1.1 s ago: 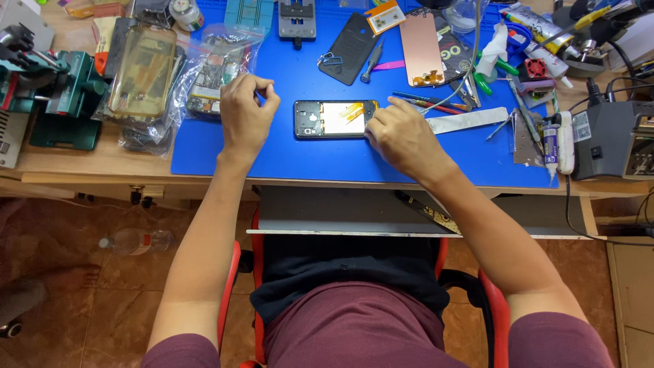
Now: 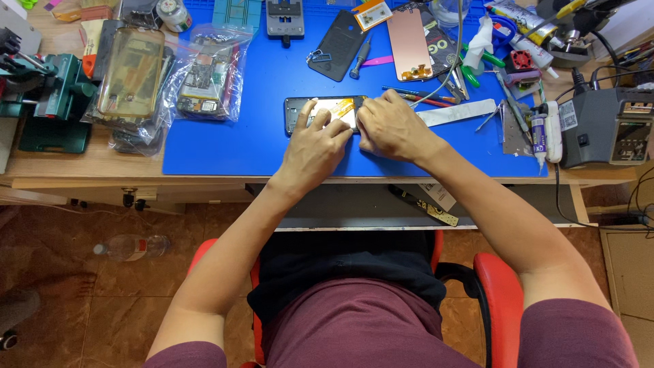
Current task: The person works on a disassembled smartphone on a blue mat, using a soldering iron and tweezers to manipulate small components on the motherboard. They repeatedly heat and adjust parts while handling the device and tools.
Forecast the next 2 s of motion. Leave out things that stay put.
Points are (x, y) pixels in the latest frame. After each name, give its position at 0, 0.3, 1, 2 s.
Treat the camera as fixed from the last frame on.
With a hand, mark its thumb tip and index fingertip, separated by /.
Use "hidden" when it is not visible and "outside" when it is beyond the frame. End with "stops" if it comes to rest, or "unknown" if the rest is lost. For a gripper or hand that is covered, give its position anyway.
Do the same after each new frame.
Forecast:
left hand: (343, 138)/(350, 131) (345, 139)/(352, 132) (344, 141)/(351, 130) (302, 104)/(305, 85)
right hand: (360, 125)/(368, 122) (375, 126)/(378, 123) (358, 125)/(367, 123) (347, 134)/(347, 91)

